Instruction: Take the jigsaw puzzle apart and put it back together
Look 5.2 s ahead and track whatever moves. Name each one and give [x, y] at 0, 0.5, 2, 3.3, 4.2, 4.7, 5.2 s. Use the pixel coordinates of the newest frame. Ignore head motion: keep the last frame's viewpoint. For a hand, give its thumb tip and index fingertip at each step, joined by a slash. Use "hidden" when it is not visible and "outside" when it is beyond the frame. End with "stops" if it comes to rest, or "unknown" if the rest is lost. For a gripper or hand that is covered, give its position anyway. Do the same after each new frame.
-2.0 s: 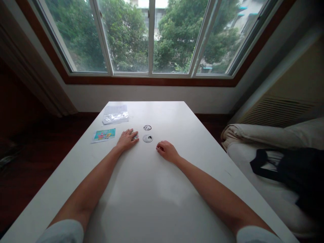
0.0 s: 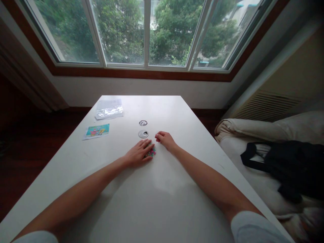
left hand: [152, 158]/[155, 145] [145, 146]/[148, 142] [138, 137]/[141, 136] [142, 143]/[144, 143] [144, 144]/[145, 144] [139, 139]/[141, 139] [134, 137]/[135, 137]
right hand: [156, 135]/[155, 138] [154, 139]/[153, 140] [148, 140]/[147, 140] [153, 145]/[153, 144] [159, 135]/[157, 135] [157, 138]/[156, 137] [152, 142]/[150, 139]

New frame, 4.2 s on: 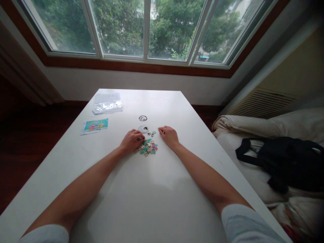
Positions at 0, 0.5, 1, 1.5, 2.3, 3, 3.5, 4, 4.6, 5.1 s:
left hand: [144, 140]/[145, 140] [139, 134]/[140, 134] [133, 132]/[135, 132] [135, 134]/[138, 132] [141, 139]/[142, 137] [138, 137]/[140, 136] [137, 137]/[140, 138] [137, 141]/[139, 139] [137, 143]/[140, 143] [135, 138]/[136, 138]
right hand: [159, 130]/[157, 131] [157, 133]/[155, 132] [152, 137]/[150, 134] [151, 138]/[148, 135] [151, 141]/[151, 140] [153, 137]/[153, 137] [151, 141]/[151, 139] [154, 135]/[155, 135] [162, 131]/[161, 132] [156, 134]/[154, 133]

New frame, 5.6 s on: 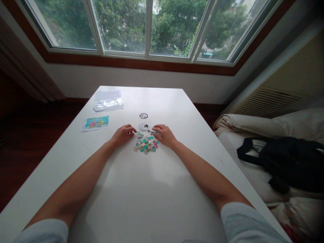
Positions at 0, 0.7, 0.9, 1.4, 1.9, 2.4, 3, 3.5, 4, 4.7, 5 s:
left hand: [133, 134]/[136, 133] [139, 136]/[142, 135] [139, 135]/[141, 134] [139, 136]/[139, 134] [136, 133]/[138, 133] [139, 138]/[140, 137] [138, 136]/[136, 136] [137, 137]/[138, 135] [135, 136]/[136, 135] [134, 133]/[135, 132] [134, 132]/[134, 132]

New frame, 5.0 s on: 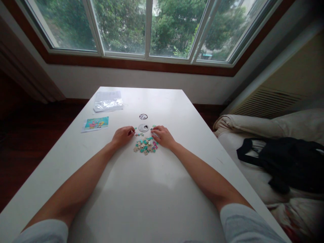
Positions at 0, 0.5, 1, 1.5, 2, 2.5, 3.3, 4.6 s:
left hand: [133, 132]/[134, 133] [138, 136]/[142, 135] [134, 132]/[136, 130] [136, 134]/[137, 129] [136, 134]/[138, 134] [139, 138]/[141, 137] [139, 139]/[142, 141] [137, 134]/[138, 134]

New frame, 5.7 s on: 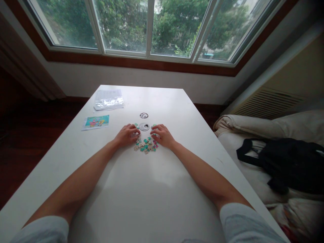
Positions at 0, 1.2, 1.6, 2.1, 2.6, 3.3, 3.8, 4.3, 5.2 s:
teal jigsaw piece: hidden [151, 136] [157, 130] [157, 130] [158, 130] [158, 130] hidden hidden hidden
left hand: [138, 136]/[140, 135] [138, 137]/[140, 136] [139, 138]/[140, 137] [138, 135]/[138, 136] [134, 133]/[135, 134] [132, 133]/[133, 132] [138, 137]/[139, 137] stops
right hand: [152, 136]/[150, 135] [151, 138]/[152, 136] [158, 131]/[157, 130] [157, 132]/[156, 128] [157, 131]/[157, 129] [156, 132]/[157, 129] [151, 134]/[150, 129] [152, 134]/[151, 133] [152, 135]/[150, 134]

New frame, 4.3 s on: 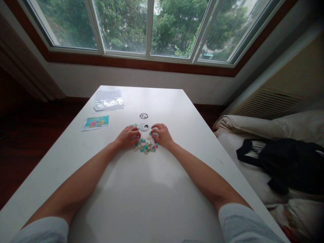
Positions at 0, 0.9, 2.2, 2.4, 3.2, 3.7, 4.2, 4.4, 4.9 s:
pale green jigsaw piece: hidden hidden hidden hidden [138, 131] [134, 128] [125, 123] [129, 125] hidden
left hand: [139, 138]/[140, 138] [139, 138]/[140, 138] [135, 137]/[138, 138] [136, 138]/[139, 137] [138, 133]/[139, 135] [133, 128]/[135, 129] [123, 122]/[125, 122] [128, 126]/[130, 126] [141, 140]/[143, 138]
right hand: [152, 135]/[151, 134] [152, 135]/[150, 134] [153, 134]/[151, 132] [154, 133]/[152, 131] [149, 139]/[150, 137] [148, 140]/[145, 139] [149, 141]/[149, 140] [149, 140]/[149, 140] [149, 140]/[149, 136]

